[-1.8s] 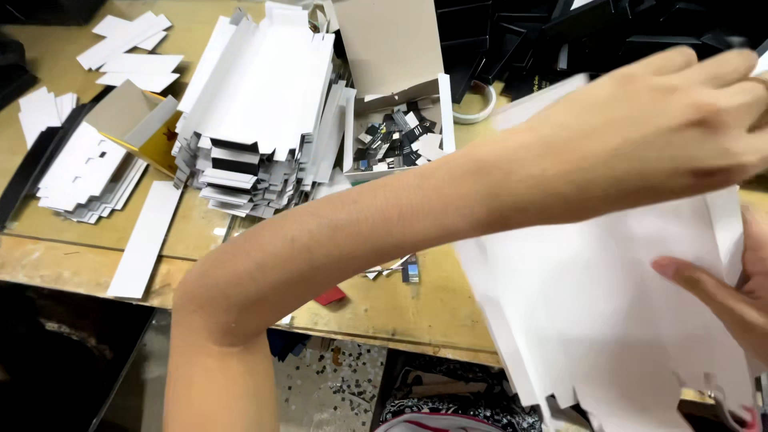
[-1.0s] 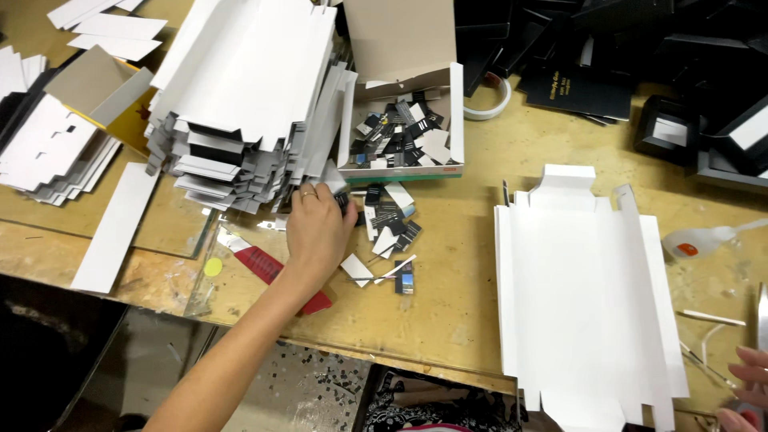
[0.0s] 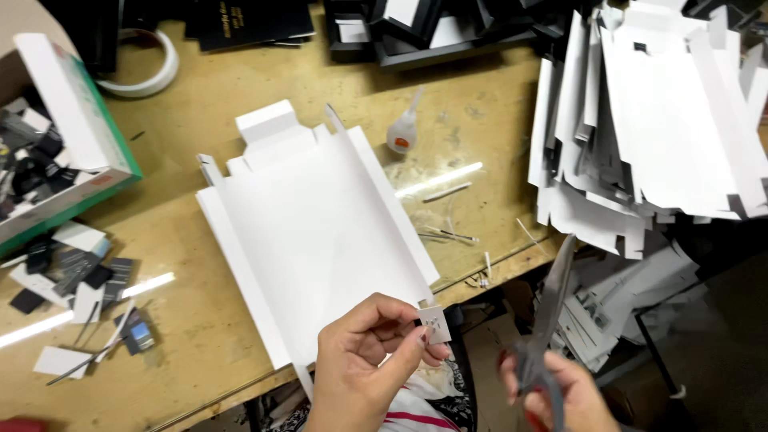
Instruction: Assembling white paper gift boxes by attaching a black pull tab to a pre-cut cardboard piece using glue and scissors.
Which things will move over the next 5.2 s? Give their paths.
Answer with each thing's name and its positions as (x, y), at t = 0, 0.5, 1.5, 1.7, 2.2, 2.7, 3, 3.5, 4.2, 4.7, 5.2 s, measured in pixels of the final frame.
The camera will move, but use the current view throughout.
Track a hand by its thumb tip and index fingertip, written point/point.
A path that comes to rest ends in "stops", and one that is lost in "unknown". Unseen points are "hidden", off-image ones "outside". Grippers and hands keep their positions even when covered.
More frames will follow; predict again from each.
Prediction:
black pull tab with white card backing: (432, 324) (480, 328) (484, 330) (484, 330) (485, 337) (484, 336) (487, 338) (486, 331) (490, 331) (492, 336) (498, 344)
scissors with grey and red handles: (542, 336) (510, 358) (499, 371) (489, 373) (483, 375) (477, 369) (480, 369) (483, 374) (477, 368) stops
left hand: (427, 331)/(421, 330) (476, 337)/(467, 334) (480, 339)/(473, 332) (477, 338)/(476, 333) (479, 344)/(475, 341) (476, 341)/(473, 341) (481, 341)/(476, 341) (481, 337)/(476, 337) (483, 336)/(478, 336) (487, 342)/(482, 343) (487, 348)/(486, 348)
right hand: (527, 382)/(514, 347) outside/(481, 370) outside/(474, 353) outside/(474, 355) outside/(469, 376) outside/(474, 404) (470, 429)/(472, 399) outside/(475, 413) outside/(476, 430) outside/(489, 384) outside/(487, 384)

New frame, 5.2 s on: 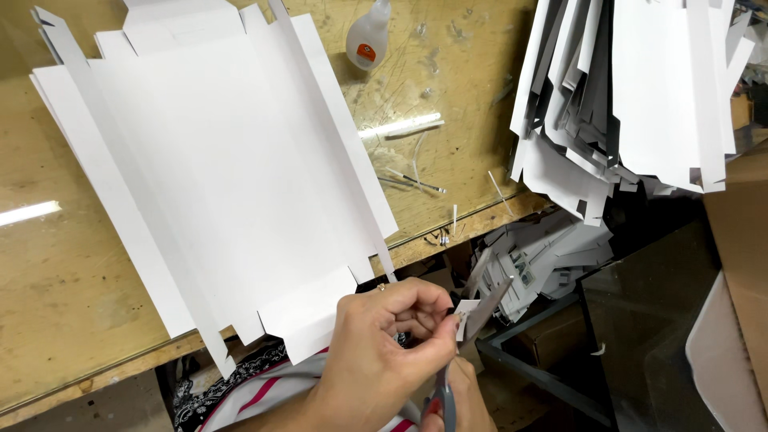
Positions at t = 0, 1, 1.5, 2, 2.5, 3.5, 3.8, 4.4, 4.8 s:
black pull tab with white card backing: (464, 317) (439, 347) (301, 345) (195, 279) (221, 282) (190, 228) (197, 223) (208, 232) (229, 230)
scissors with grey and red handles: (450, 354) (442, 360) (370, 225) (313, 147) (284, 137) (381, 255) (380, 256) (369, 254) (366, 254)
left hand: (451, 321)/(450, 321) (433, 354)/(427, 356) (295, 361)/(297, 349) (168, 288)/(170, 283) (237, 288)/(234, 275) (198, 249)/(154, 250) (198, 240)/(160, 233) (207, 248)/(166, 241) (235, 245)/(188, 239)
right hand: (435, 413)/(433, 348) outside/(398, 399) (308, 348)/(310, 313) (220, 278)/(234, 253) (227, 278)/(261, 284) (370, 313)/(393, 253) (419, 304)/(420, 257) (348, 310)/(413, 253) (340, 325)/(406, 251)

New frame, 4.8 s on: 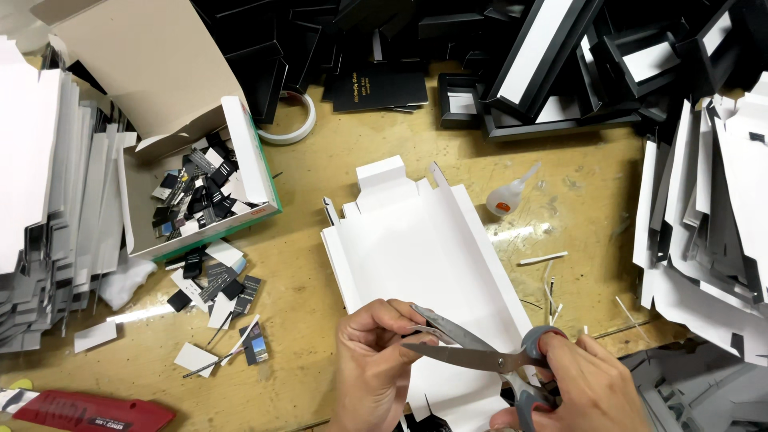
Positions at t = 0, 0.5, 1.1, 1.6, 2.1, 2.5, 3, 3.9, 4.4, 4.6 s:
black pull tab with white card backing: (432, 334) (435, 335) (441, 335) (464, 348) (495, 361) (541, 377) (506, 340) (396, 185) (388, 183) (378, 182)
scissors with grey and red handles: (504, 362) (504, 362) (506, 363) (520, 368) (533, 377) (564, 393) (591, 292) stops
left hand: (435, 344)/(409, 337) (437, 344)/(415, 339) (454, 343)/(428, 341) (473, 351)/(446, 351) (502, 360)/(481, 359) (544, 384)/(520, 379) (507, 346)/(503, 339) (372, 176)/(375, 155) (374, 177)/(373, 166) (375, 178)/(371, 170)
right hand: (487, 424)/(543, 365) (484, 415)/(549, 377) (483, 421)/(543, 370) (491, 420)/(560, 391) (504, 431)/(569, 399) outside/(599, 419) (613, 350)/(623, 322) (406, 195)/(407, 190) (393, 192)/(398, 193) (382, 192)/(386, 192)

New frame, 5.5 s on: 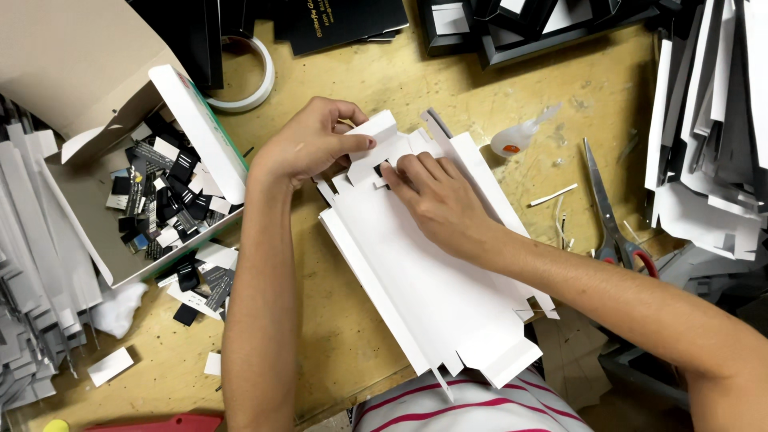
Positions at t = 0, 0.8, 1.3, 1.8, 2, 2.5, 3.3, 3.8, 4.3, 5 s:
left hand: (375, 152)/(376, 144) (376, 160)/(368, 145) (374, 160)/(369, 146) (373, 159)/(367, 148) (380, 157)/(373, 154) (358, 147)/(369, 157) (377, 161)/(366, 162) (373, 159)/(373, 163) stops
right hand: (401, 185)/(390, 175) (398, 182)/(396, 180) (402, 177)/(395, 176) (401, 178)/(392, 175) (400, 180)/(390, 174) (409, 176)/(390, 171) (406, 197)/(396, 182) (398, 232)/(387, 184) stops

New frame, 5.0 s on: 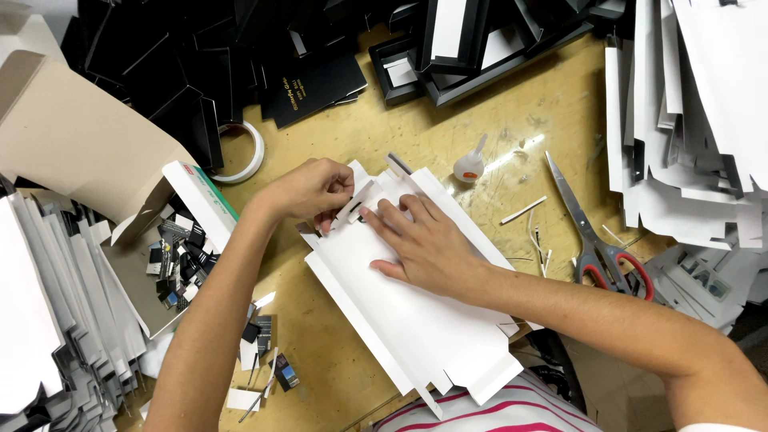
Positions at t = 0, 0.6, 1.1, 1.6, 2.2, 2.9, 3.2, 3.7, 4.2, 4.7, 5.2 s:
small glue bottle with orange label: (468, 168) (468, 168) (468, 168) (468, 168) (468, 168) (465, 162) (456, 178) (427, 186) (437, 177) (422, 186) (456, 169)
left hand: (345, 203)/(346, 209) (347, 197)/(350, 203) (343, 187)/(348, 196) (330, 194)/(331, 204) (354, 205)/(358, 194) (353, 205)/(363, 193) (354, 206)/(361, 192) (353, 205)/(362, 192) (352, 204)/(363, 191) (352, 204)/(363, 189) (353, 205)/(363, 204)
right hand: (370, 265)/(371, 217) (370, 264)/(370, 216) (370, 264)/(369, 217) (369, 262)/(370, 210) (374, 267)/(374, 212) (462, 174)/(466, 140) (434, 175)/(433, 168) (408, 183)/(407, 179) (414, 176)/(414, 174) (402, 183)/(404, 178) (433, 163)/(430, 161)

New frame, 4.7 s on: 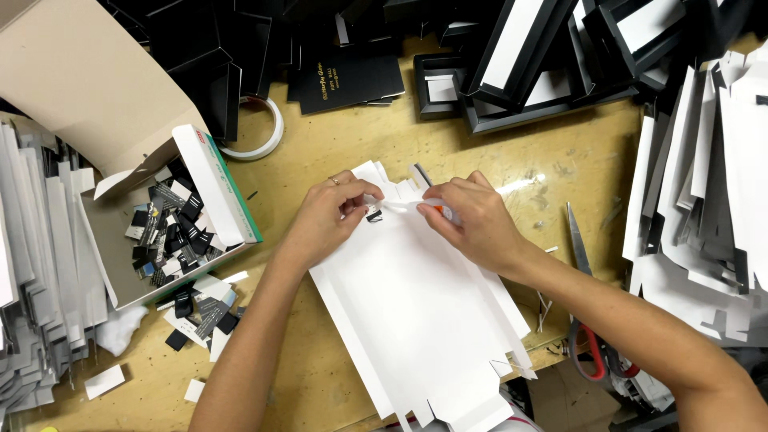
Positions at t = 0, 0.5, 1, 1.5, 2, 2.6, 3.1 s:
small glue bottle with orange label: (439, 210) (479, 201) (480, 203) (486, 211) (454, 230) (421, 232) (416, 239)
left hand: (363, 211)/(378, 199) (364, 212)/(374, 214) (375, 213)/(375, 215) (371, 215)/(381, 210) (356, 227)/(358, 204) (361, 211)/(354, 206) (363, 213)/(354, 208)
right hand: (423, 205)/(426, 200) (460, 192)/(456, 189) (463, 194)/(459, 192) (461, 200)/(455, 197) (435, 228)/(430, 229) (407, 226)/(409, 223) (407, 239)/(408, 231)

